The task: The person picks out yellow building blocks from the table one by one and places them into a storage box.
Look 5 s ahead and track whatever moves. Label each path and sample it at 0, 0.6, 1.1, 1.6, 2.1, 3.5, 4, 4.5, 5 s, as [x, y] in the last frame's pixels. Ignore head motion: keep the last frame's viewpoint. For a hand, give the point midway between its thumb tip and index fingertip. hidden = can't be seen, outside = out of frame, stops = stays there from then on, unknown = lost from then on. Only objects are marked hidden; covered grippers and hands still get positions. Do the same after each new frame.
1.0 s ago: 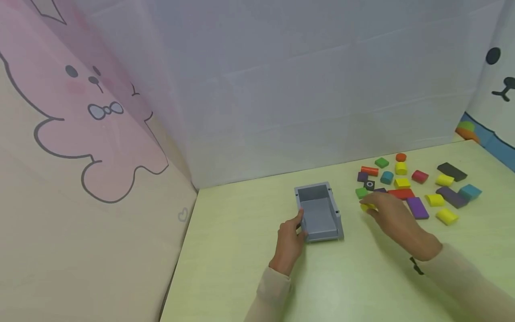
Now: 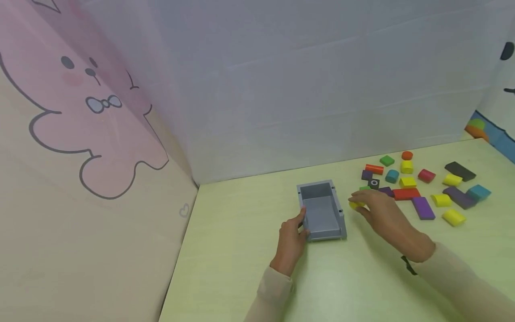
yellow half-cylinder block: [356, 205] [347, 205] [334, 208] [325, 214] [317, 220] [314, 222] stops
right hand: [351, 207] [343, 208] [331, 211] [321, 217] [314, 223] [309, 225] stops

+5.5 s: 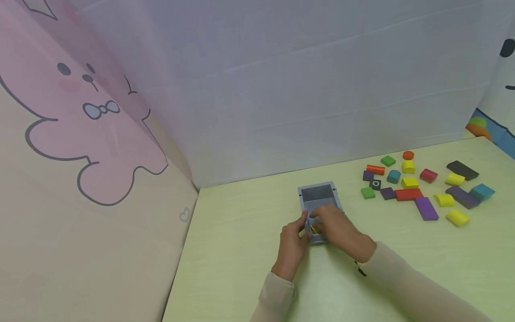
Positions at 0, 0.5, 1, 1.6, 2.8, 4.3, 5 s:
right hand: [311, 223] [318, 218] [332, 210] [354, 205] [398, 206] [454, 208] [453, 215]

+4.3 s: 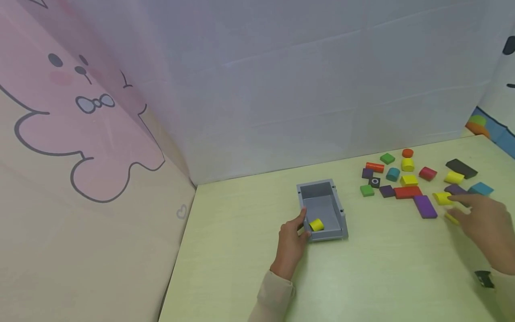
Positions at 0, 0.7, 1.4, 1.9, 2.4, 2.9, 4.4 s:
yellow half-cylinder block: [453, 217] [454, 212] [454, 212] [446, 207] [428, 204] [412, 203] [378, 201]
right hand: [453, 207] [452, 213] [453, 214] [445, 209] [430, 207] [411, 206] [373, 204]

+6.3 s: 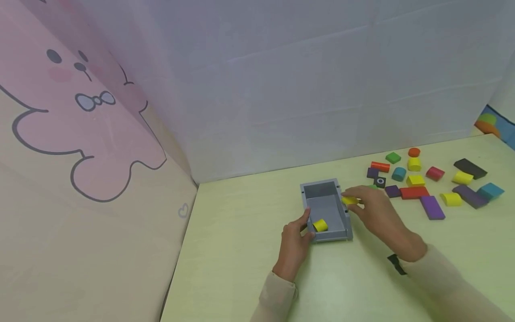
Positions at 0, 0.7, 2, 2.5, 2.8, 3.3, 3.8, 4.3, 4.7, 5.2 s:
yellow half-cylinder block: [349, 200] [332, 204] [318, 209] [317, 211] stops
right hand: [344, 203] [328, 207] [314, 209] [313, 211] [312, 213] [312, 216] [312, 217] [312, 215] [312, 208] [321, 199]

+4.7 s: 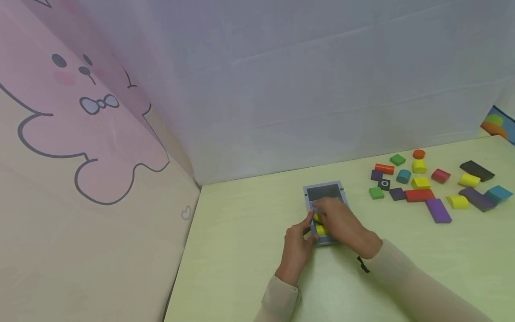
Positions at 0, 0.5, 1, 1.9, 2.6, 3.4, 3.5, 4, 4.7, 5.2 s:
right hand: [316, 211] [325, 202] [344, 193] [386, 182] [411, 179] [417, 181] [417, 181] [417, 183] [419, 183] [416, 179]

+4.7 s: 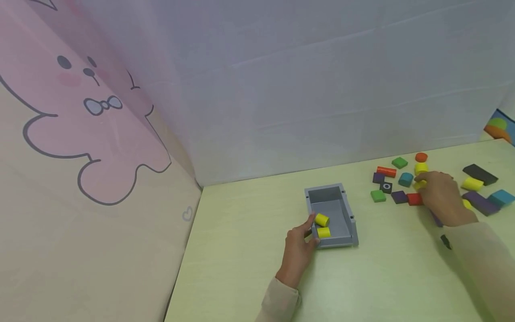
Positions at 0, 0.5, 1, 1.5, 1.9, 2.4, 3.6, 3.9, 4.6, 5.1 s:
yellow half-cylinder block: [421, 184] [419, 181] [407, 178] [399, 178] [388, 180] [378, 180] [344, 191] [336, 193] [324, 199] [320, 202]
right hand: [421, 186] [418, 182] [406, 180] [397, 180] [384, 180] [373, 182] [340, 194] [333, 195] [321, 201] [318, 203]

